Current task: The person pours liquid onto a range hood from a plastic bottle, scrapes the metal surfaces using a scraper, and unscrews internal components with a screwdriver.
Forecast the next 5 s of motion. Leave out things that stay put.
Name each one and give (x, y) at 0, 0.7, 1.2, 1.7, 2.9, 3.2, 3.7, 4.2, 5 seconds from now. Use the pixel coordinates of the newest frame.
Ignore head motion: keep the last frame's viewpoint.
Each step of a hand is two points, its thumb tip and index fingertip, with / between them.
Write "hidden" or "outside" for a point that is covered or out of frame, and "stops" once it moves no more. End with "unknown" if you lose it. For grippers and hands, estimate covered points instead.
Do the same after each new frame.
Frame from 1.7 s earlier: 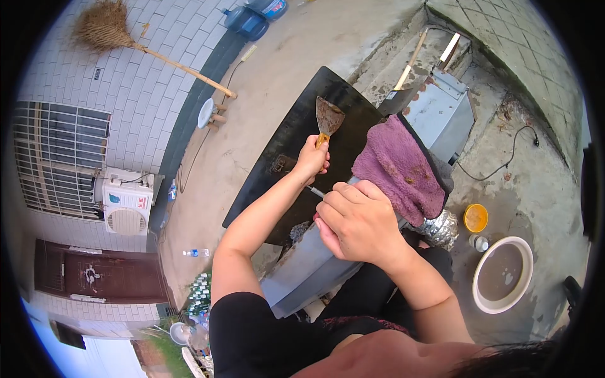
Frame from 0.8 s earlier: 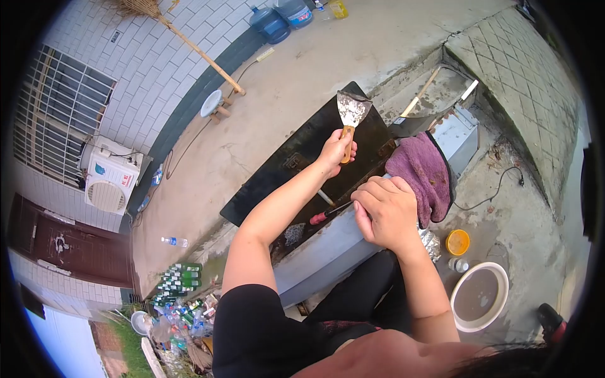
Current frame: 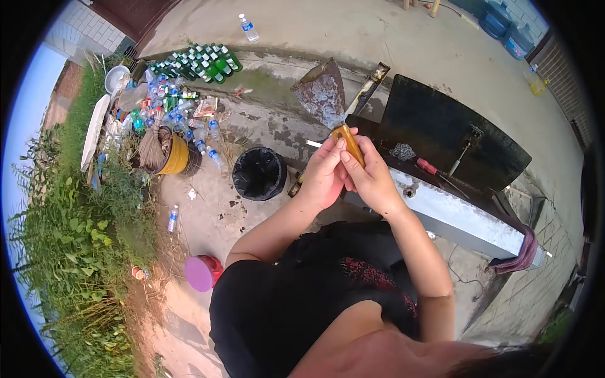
metal scraper with wooden handle: (336, 120) (249, 156) (250, 156) (251, 153) (250, 151) (253, 150) (260, 150) (261, 150) (267, 150)
left hand: (339, 142)/(351, 132) (222, 133)/(221, 127) (223, 136)/(220, 131) (229, 139)/(223, 133) (233, 159)/(231, 153) (233, 161)/(231, 160) (234, 163)/(233, 158) (230, 153)/(231, 154) (239, 158)/(239, 154)
right hand: (342, 154)/(341, 142) (262, 170)/(267, 161) (264, 171)/(266, 160) (265, 169)/(267, 157) (265, 166)/(266, 153) (272, 166)/(273, 153) (277, 167)/(279, 153) (278, 166)/(281, 152) (283, 168)/(286, 153)

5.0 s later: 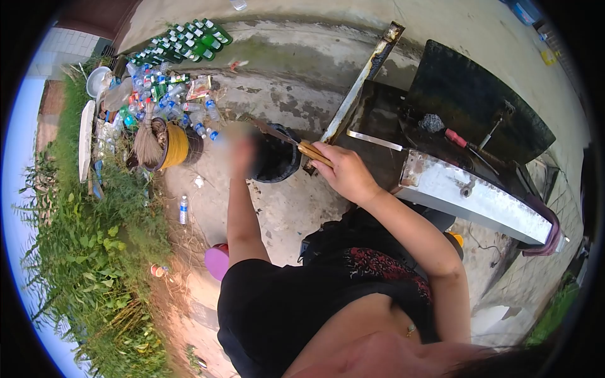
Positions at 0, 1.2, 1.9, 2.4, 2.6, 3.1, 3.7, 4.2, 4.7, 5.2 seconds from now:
metal scraper with wooden handle: (291, 143) (293, 134) (538, 118) (529, 138) (519, 125) (512, 113) (507, 91) (517, 103) (524, 112) (517, 105)
left hand: (248, 143)/(248, 138) (297, 169)/(294, 167) (530, 112)/(521, 123) (527, 141)/(522, 142) (520, 126)/(514, 128) (513, 113)/(504, 117) (507, 92)/(496, 93) (516, 105)/(507, 104) (523, 113)/(517, 113) (516, 105)/(510, 106)
right hand: (316, 163)/(316, 143) (313, 161)/(313, 144) (532, 146)/(519, 131) (542, 219)/(539, 223) (542, 221)/(539, 227) stops

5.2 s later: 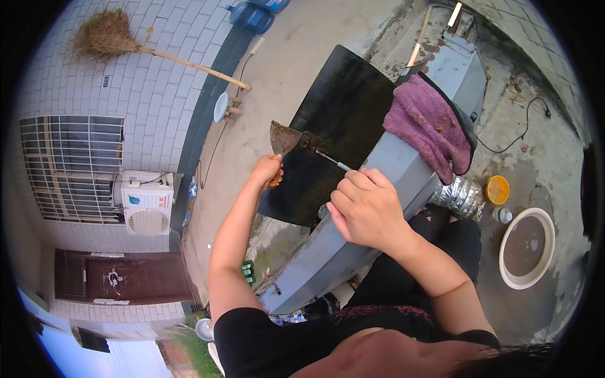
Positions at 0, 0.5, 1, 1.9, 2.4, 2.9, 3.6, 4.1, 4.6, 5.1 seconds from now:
metal scraper with wooden handle: (281, 151) (294, 141) (288, 147) (315, 104) (338, 68) (323, 119) (335, 112) (319, 122) (309, 141) (338, 80)
left hand: (280, 154)/(280, 165) (294, 143)/(295, 156) (286, 150)/(289, 157) (316, 107)/(316, 116) (341, 73)/(342, 79) (324, 124)/(325, 130) (332, 118)/(336, 124) (318, 125)/(320, 134) (308, 144)/(309, 155) (337, 83)/(336, 94)

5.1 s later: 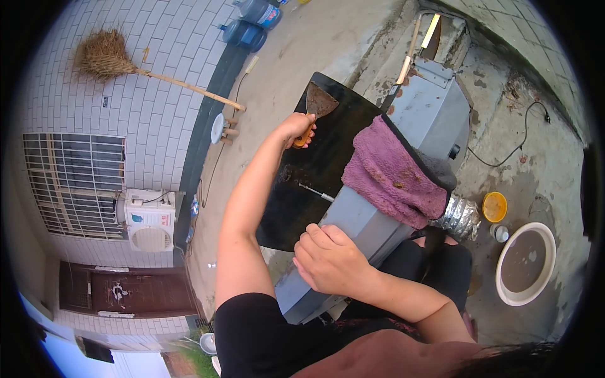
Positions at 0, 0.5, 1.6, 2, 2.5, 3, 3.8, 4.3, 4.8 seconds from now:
metal scraper with wooden handle: (315, 112) (282, 133) (281, 115) (302, 107) (298, 98) (348, 115) (240, 254) (300, 193) hidden
left hand: (314, 116)/(313, 128) (278, 136)/(272, 146) (279, 117)/(265, 126) (298, 106)/(281, 115) (292, 97)/(276, 102) (344, 117)/(328, 114) (241, 273)/(246, 262) (295, 206)/(295, 202) (316, 186)/(315, 182)

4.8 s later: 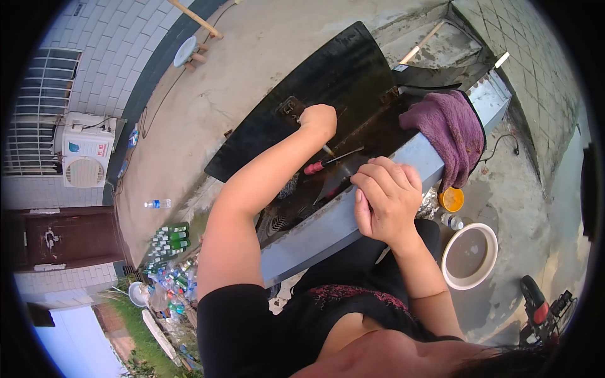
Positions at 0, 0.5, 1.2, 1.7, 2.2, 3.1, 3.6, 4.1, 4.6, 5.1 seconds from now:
metal scraper with wooden handle: hidden hidden (350, 135) (346, 104) (340, 89) (356, 99) (376, 76) (346, 71) (377, 94) (379, 89)
left hand: (325, 127)/(322, 122) (318, 116)/(316, 113) (342, 139)/(338, 136) (333, 104)/(328, 101) (325, 95)/(321, 93) (343, 107)/(337, 104) (363, 77)/(357, 72) (339, 72)/(325, 68) (367, 94)/(360, 89) (370, 56)/(364, 51)

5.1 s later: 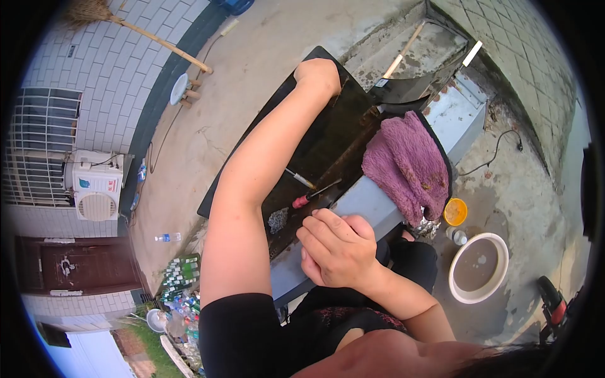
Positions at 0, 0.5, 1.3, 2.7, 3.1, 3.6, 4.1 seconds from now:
metal scraper with wooden handle: (347, 117) (347, 111) (342, 116) (319, 71) (310, 111) (289, 122) (215, 200)
left hand: (327, 86)/(323, 81) (335, 115)/(330, 109) (334, 121)/(324, 122) (269, 307)/(237, 282) (259, 303)/(233, 278) (265, 306)/(230, 287) (228, 313)/(221, 309)
right hand: (311, 247)/(306, 233) (312, 247)/(306, 233) (311, 247)/(306, 233) (341, 87)/(333, 65) (324, 100)/(316, 96) (302, 114)/(298, 110) (223, 197)/(219, 187)

